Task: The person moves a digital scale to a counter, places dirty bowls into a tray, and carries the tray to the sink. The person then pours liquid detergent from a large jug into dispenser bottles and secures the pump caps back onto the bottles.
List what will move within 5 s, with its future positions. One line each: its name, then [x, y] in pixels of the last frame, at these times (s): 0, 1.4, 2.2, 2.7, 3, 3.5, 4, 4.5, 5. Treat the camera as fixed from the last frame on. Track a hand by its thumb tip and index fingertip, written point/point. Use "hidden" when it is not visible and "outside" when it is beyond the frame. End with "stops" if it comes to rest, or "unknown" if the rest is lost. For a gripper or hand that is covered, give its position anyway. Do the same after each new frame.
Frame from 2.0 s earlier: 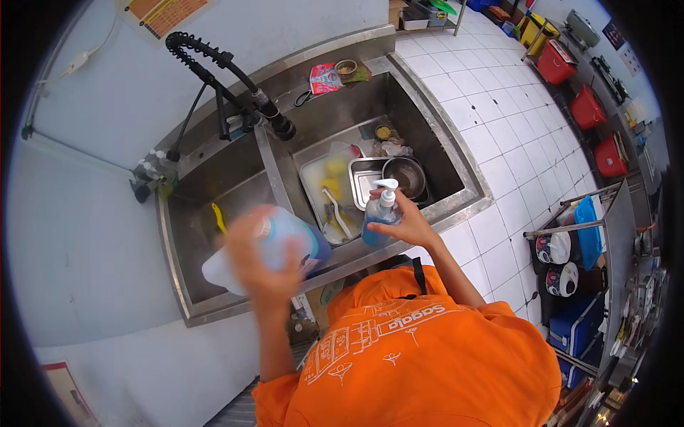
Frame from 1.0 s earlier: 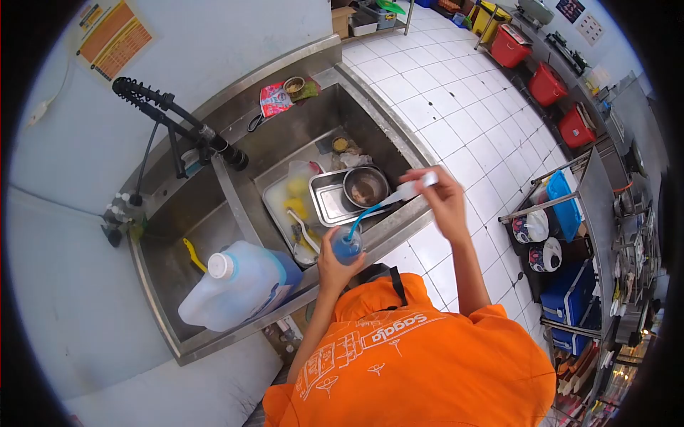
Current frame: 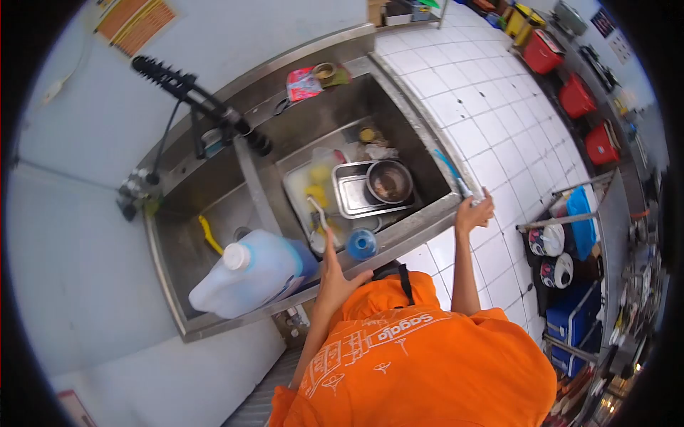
large detergent jug: [254, 275] [252, 285] [259, 275] [260, 275] [263, 274] [270, 270] [288, 275] [305, 271] [271, 288]
white jug screw cap: [236, 256] hidden [233, 206] [447, 201] stops
small translucent inner plug: hidden hidden [238, 255] [238, 255] [238, 255] [256, 237] [323, 250] [341, 245] [278, 265]
left hand: [369, 274]/[332, 234] [214, 294]/[207, 284] [211, 296]/[202, 279] [210, 293]/[199, 277] [212, 295]/[204, 282] [231, 283]/[218, 287] [286, 280]/[260, 281] [320, 271]/[293, 271] [245, 298]/[228, 297]
right hand: [471, 196]/[483, 187] [252, 273]/[219, 284] [204, 207]/[190, 185] [451, 193]/[452, 185] [451, 195]/[449, 186] [366, 261]/[369, 228] [297, 308]/[306, 251] [304, 305]/[300, 262] [317, 299]/[313, 261]

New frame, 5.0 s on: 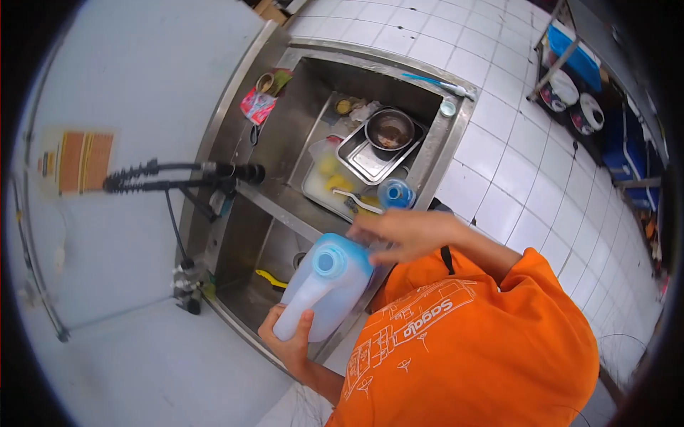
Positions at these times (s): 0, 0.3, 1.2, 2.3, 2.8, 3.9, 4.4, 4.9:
large detergent jug: [329, 286] [322, 308] [317, 309] [321, 288] [327, 292] [362, 249] stops
small translucent inner plug: [327, 262] hidden hidden hidden [433, 143] stops
left hand: [310, 308]/[297, 317] [307, 323]/[295, 327] [297, 322]/[287, 325] [289, 325]/[285, 324] [304, 316]/[291, 323] [381, 224]/[352, 239] [385, 220]/[354, 234] [385, 218]/[353, 231]
right hand: [377, 269]/[351, 237] [314, 293]/[274, 283] [300, 302]/[265, 297] [428, 145]/[429, 130] [372, 294]/[344, 247] [373, 290]/[350, 267] stops

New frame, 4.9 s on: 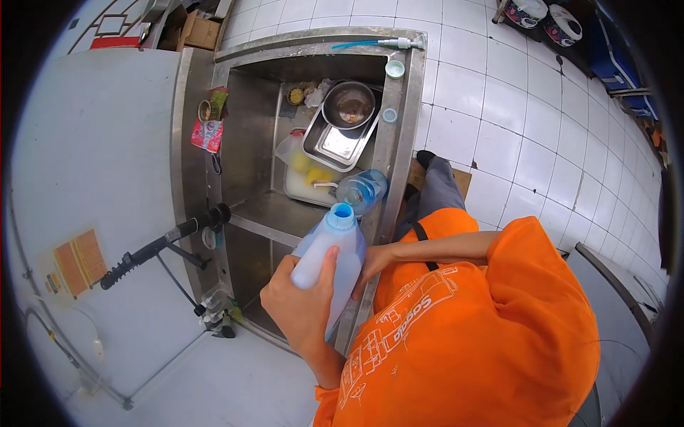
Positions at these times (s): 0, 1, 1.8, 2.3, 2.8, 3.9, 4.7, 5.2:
right hand: [357, 298]/[334, 280] [356, 301]/[333, 284] [355, 302]/[332, 282] [355, 303]/[330, 282] [355, 306]/[330, 283] [354, 311]/[330, 292] stops

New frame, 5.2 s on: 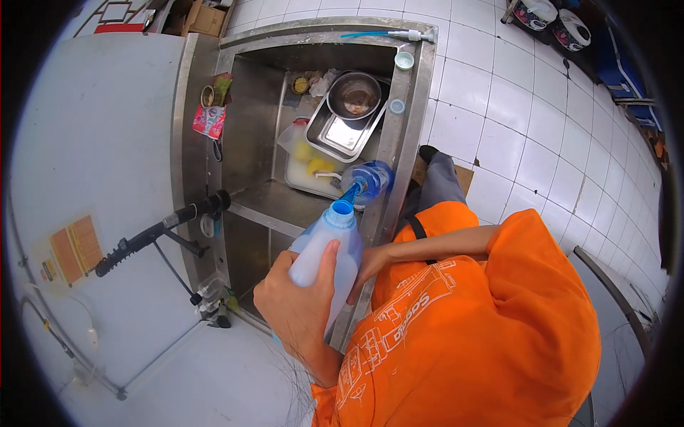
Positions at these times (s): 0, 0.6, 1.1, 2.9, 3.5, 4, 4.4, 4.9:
large detergent jug: [328, 260] [327, 261] [327, 262] [328, 257] [330, 253] [331, 252] [331, 252] [310, 286]
left hand: [330, 245]/[302, 262] [330, 246]/[301, 262] [330, 246]/[301, 262] [331, 239]/[302, 255] [335, 234]/[304, 251] [334, 233]/[304, 249] [329, 234]/[303, 252] [279, 312]/[279, 319]
right hand: [354, 305]/[330, 288] [353, 306]/[328, 287] [351, 304]/[327, 285] [350, 300]/[326, 279] [351, 296]/[332, 278] [352, 294]/[329, 277] [356, 292]/[337, 275] [354, 293]/[323, 235]

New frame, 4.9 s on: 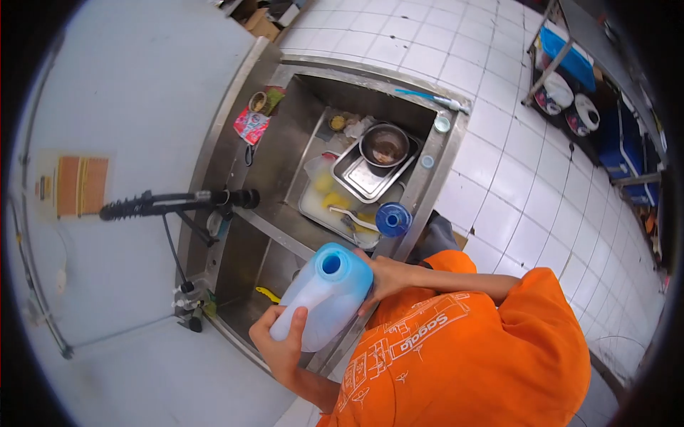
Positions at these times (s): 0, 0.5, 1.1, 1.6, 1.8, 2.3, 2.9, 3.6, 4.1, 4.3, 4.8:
large detergent jug: [324, 297] [301, 329] [298, 323] stops
empty clear dispenser bottle: hidden [186, 295] [186, 295] [182, 290] [189, 286] [224, 283] [240, 271] [243, 272] [252, 274] [256, 274] [161, 328]
white pump cap with clear tube: hidden [174, 295] [174, 295] [174, 291] [177, 300] [205, 301] [227, 277] [230, 279] [200, 288] [186, 293] [146, 305]
left hand: [302, 308]/[293, 318] [290, 350]/[289, 341] [205, 290]/[203, 296] [193, 277]/[188, 292] [190, 283]/[193, 295] [233, 283]/[230, 284] [287, 262]/[251, 250] [287, 256]/[258, 247] [291, 252]/[263, 240] [293, 265]/[272, 243] [195, 310]/[223, 274]
right hand: [363, 311]/[345, 254] [360, 324]/[320, 265] [349, 323]/[310, 265] [350, 318]/[315, 264] [350, 317]/[315, 263] [346, 321]/[312, 269] [349, 325]/[313, 267] [335, 268]/[314, 259] [240, 273]/[239, 264] [223, 277]/[238, 281] [129, 251]/[153, 298]

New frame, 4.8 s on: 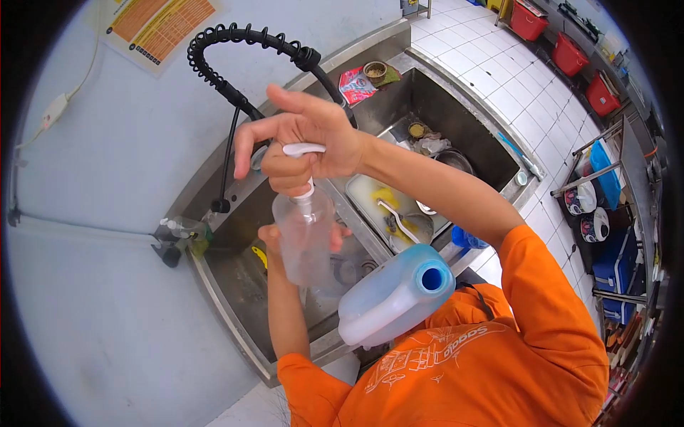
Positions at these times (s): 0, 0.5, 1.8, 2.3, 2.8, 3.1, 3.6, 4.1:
empty clear dispenser bottle: [306, 235] [308, 223] [490, 90] [503, 72] [534, 52] [560, 78] [542, 134] [542, 181]
white pump cap with clear tube: [302, 171] [504, 12] [555, 177] [549, 182] [545, 175] [541, 176] [539, 176] [536, 175]
left hand: [265, 236]/[330, 207] [293, 241]/[309, 196] [498, 100]/[472, 84] [508, 80]/[477, 59] [540, 62]/[498, 27] [566, 86]/[506, 35] [552, 163]/[469, 94] [561, 219]/[453, 161]

